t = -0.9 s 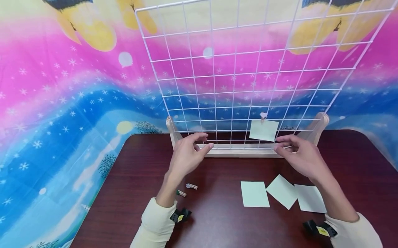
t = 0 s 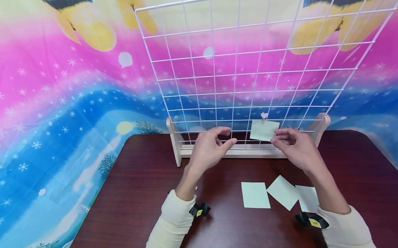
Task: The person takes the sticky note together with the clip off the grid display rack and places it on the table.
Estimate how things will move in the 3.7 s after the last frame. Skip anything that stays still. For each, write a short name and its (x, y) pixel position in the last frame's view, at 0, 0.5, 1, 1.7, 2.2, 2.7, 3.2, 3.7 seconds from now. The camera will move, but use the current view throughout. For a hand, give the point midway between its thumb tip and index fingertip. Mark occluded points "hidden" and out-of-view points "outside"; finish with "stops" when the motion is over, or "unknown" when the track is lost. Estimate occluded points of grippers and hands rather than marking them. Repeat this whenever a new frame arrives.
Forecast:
pale green sticky note: (264, 131) (264, 131) (264, 131) (267, 131) (266, 132) (266, 133) (265, 136) (274, 139)
wooden clip with pale heart: (264, 117) (264, 117) (264, 117) (264, 117) (263, 117) (263, 118) (266, 115) (235, 132)
left hand: (235, 135) (255, 126) (268, 119) (269, 116) (270, 115) (270, 116) (270, 112) (237, 130)
right hand: (275, 137) (280, 137) (279, 135) (276, 135) (274, 134) (274, 135) (276, 138) (288, 144)

